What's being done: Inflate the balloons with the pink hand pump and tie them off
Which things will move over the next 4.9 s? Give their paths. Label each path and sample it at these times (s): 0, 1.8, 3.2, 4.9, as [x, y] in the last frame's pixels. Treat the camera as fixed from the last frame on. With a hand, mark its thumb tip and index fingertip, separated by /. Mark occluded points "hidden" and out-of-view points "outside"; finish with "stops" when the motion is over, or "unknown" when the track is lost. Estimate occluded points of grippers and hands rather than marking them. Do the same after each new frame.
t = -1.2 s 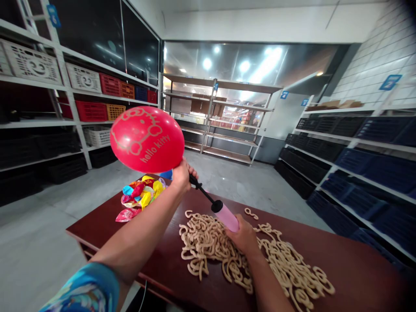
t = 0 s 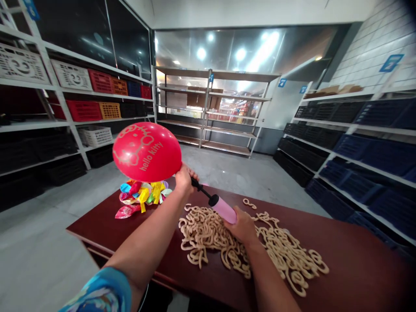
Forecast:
red Hello Kitty balloon: [147, 152] [241, 193] [184, 153] [206, 179]
pink hand pump: [223, 210] [273, 250] stops
left hand: [185, 160]/[188, 173] [218, 237]/[215, 237] [173, 177]/[174, 185] [196, 194]/[196, 199]
right hand: [227, 218]/[232, 213] [218, 223]/[209, 222] [201, 195]/[199, 196] [209, 193]/[208, 193]

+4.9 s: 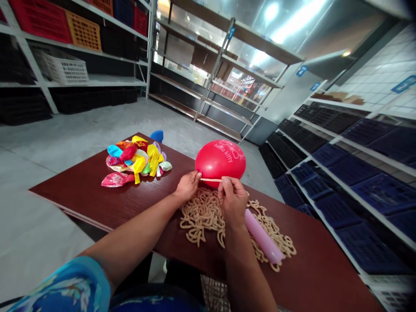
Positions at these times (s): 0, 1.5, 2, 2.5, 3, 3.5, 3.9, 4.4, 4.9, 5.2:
red Hello Kitty balloon: [220, 162] [231, 160] [219, 157] [214, 160] [209, 161] [213, 153] [212, 157] [212, 155] [213, 156] [207, 159]
left hand: [203, 175]/[201, 181] [205, 181]/[198, 185] [192, 171]/[194, 181] [200, 175]/[202, 184] [203, 179]/[203, 188] [205, 179]/[206, 184] [204, 179]/[205, 186] [204, 179]/[205, 185] [208, 181]/[209, 187] [211, 187]/[205, 194]

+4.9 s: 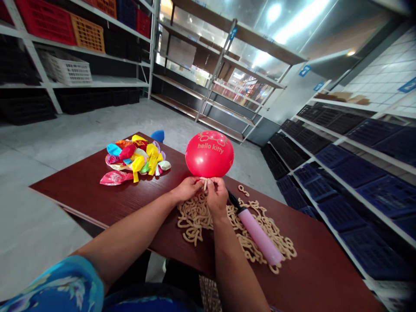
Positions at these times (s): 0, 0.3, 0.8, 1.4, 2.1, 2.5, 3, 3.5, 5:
red Hello Kitty balloon: [209, 154] [203, 157] [202, 162] [214, 155] [246, 173] [239, 159] [231, 171] [231, 171] hidden
pale green balloon: [164, 166] [164, 166] [164, 166] [164, 166] [164, 166] [164, 166] hidden hidden [209, 182]
left hand: [207, 181]/[208, 186] [209, 186]/[203, 193] [210, 195]/[201, 199] [198, 177]/[201, 182] [195, 171]/[189, 178] [208, 160]/[204, 163] [173, 165]/[173, 159] unknown
right hand: [210, 180]/[210, 182] [214, 180]/[213, 181] [219, 181]/[218, 182] [209, 184]/[207, 183] [201, 186]/[198, 184] [202, 185]/[199, 185] [201, 186]/[198, 186] [204, 185]/[200, 183] [211, 180]/[210, 181]

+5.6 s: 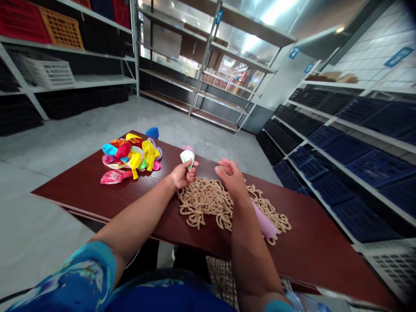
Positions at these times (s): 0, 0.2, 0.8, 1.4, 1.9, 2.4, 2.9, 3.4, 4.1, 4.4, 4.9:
pink hand pump: [262, 221] [247, 210] [226, 196] [214, 190] [209, 182] [207, 182] [217, 181] [222, 176] stops
pale green balloon: [187, 158] [177, 160] [173, 161] [171, 162] [166, 163] [168, 164] [179, 156] [188, 134] [188, 129] [185, 131] [176, 114]
left hand: [193, 161]/[196, 164] [184, 156]/[189, 156] [184, 161]/[184, 155] [187, 161]/[187, 154] [178, 152]/[184, 154] [176, 152]/[178, 164] [181, 141]/[184, 155] [196, 119]/[196, 137] [200, 129]/[200, 143] [199, 128]/[198, 143] [194, 116]/[191, 134]
right hand: [218, 169]/[222, 162] [240, 190]/[246, 184] [230, 204]/[232, 191] [217, 199]/[220, 186] [212, 189]/[214, 177] [208, 189]/[210, 177] [211, 189]/[217, 173] [219, 186]/[223, 178] stops

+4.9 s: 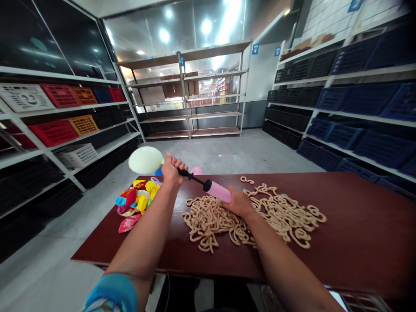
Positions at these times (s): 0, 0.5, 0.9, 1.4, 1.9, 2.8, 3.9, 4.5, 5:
pale green balloon: [146, 160] [141, 157] [136, 159] [141, 168] [139, 162] [156, 162] [140, 156] [153, 165] [107, 136]
left hand: [169, 151]/[172, 165] [168, 149]/[171, 163] [164, 151]/[168, 166] [168, 159]/[174, 172] [169, 155]/[174, 168] [185, 171]/[183, 172] [176, 164]/[173, 167] [187, 171]/[184, 174] [162, 151]/[157, 154]

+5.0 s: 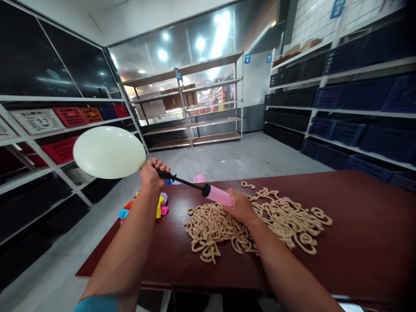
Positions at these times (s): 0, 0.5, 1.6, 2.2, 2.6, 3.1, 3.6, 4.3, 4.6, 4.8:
pale green balloon: [109, 153] [152, 176] [136, 169] [148, 170] [125, 171] [143, 174] [114, 165] [146, 175] [102, 164] [102, 163]
left hand: [160, 163]/[155, 166] [188, 179]/[185, 183] [175, 175]/[172, 179] [184, 178]/[182, 181] [169, 177]/[166, 180] [181, 180]/[178, 183] [163, 173]/[159, 175] [186, 182]/[183, 185] [160, 171]/[156, 173] [159, 172]/[155, 174]

